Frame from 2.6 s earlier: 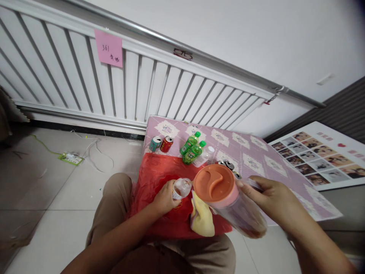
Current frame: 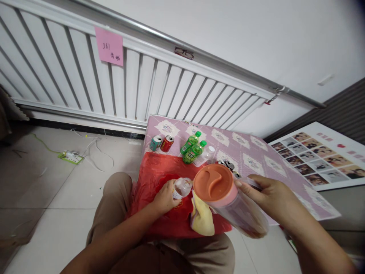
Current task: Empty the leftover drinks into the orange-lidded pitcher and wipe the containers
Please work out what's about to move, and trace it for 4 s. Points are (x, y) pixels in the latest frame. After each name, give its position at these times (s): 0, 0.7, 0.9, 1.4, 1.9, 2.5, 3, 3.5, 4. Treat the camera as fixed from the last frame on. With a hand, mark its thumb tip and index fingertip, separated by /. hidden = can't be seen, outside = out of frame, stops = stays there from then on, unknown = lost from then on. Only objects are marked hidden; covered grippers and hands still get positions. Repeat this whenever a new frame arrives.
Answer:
right hand: (233, 180)/(247, 195) (232, 181)/(245, 194) (233, 180)/(246, 195) (233, 180)/(245, 194) (233, 180)/(244, 194) (234, 181)/(248, 195) (232, 182)/(248, 194) (237, 182)/(254, 193) (238, 181)/(257, 193)

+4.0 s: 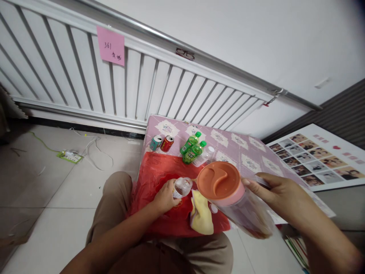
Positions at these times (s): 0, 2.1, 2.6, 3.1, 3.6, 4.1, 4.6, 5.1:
clear pitcher with orange lid: (236, 199) (238, 199) (223, 200) (229, 178) (207, 166) (202, 165) stops
right hand: (239, 181)/(256, 193) (246, 180)/(262, 194) (239, 189)/(243, 197) (259, 179)/(258, 190) (227, 173)/(222, 175) (219, 173)/(213, 174) (234, 218)/(230, 213) unknown

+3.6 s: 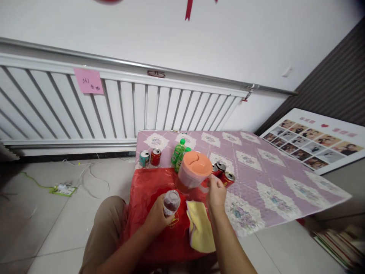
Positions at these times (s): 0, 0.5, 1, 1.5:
right hand: (211, 175)/(208, 178) (205, 177)/(201, 179) (230, 224)/(228, 219) unknown

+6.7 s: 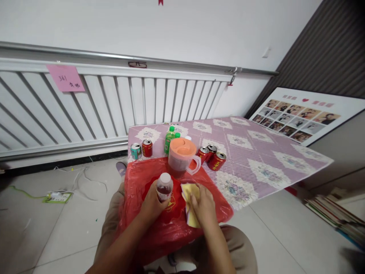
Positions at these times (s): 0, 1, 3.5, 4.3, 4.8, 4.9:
yellow cloth: (190, 202) (208, 199) (171, 185) (175, 187) (169, 185) (169, 187)
left hand: (169, 198)/(163, 182) (168, 198)/(162, 180) (170, 198)/(163, 177) (165, 195)/(156, 177) (167, 197)/(160, 177) (165, 196)/(159, 178)
right hand: (192, 193)/(194, 183) (208, 195)/(211, 185) (167, 193)/(174, 176) (175, 192)/(179, 178) (165, 195)/(170, 179) (166, 195)/(170, 179)

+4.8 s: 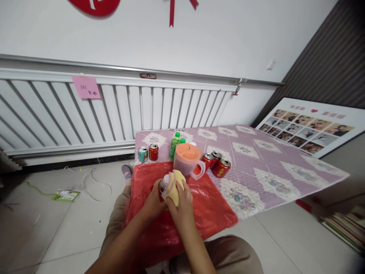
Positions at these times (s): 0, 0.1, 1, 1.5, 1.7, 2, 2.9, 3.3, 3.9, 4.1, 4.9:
yellow cloth: (175, 187) (175, 189) (171, 186) (173, 196) (178, 195) (171, 188) (173, 190) (178, 191) (172, 199) (179, 193) (180, 194)
right hand: (171, 197)/(175, 181) (171, 197)/(175, 182) (168, 197)/(172, 181) (172, 200)/(175, 185) (179, 197)/(183, 184) (171, 198)/(175, 183) (170, 199)/(173, 184) (178, 197)/(182, 182) (174, 203)/(175, 188) (179, 199)/(181, 184) (180, 198)/(184, 184)

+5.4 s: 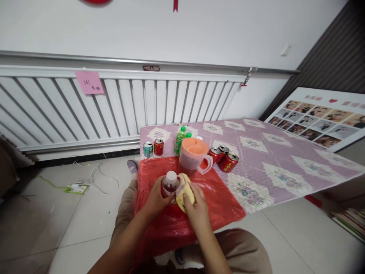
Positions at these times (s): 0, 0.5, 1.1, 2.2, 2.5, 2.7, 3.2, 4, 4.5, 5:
white bottle cap: (171, 176) (171, 176) (171, 175) (159, 169) (163, 171) (164, 172) (168, 176) (170, 178) stops
yellow cloth: (184, 191) (180, 177) (180, 186) (178, 191) (179, 189) (178, 190) (180, 188) (180, 191) (181, 192) (183, 189)
left hand: (172, 195)/(167, 177) (174, 194)/(167, 177) (174, 194)/(166, 177) (168, 188)/(159, 168) (172, 190)/(163, 173) (172, 191)/(162, 174) (175, 191)/(164, 174) (170, 195)/(167, 176) (170, 195)/(165, 176) (172, 197)/(168, 175)
right hand: (186, 193)/(187, 181) (180, 190)/(175, 177) (180, 195)/(179, 182) (180, 196)/(178, 182) (182, 197)/(179, 183) (180, 197)/(177, 184) (183, 192)/(182, 180) (183, 192)/(182, 181) stops

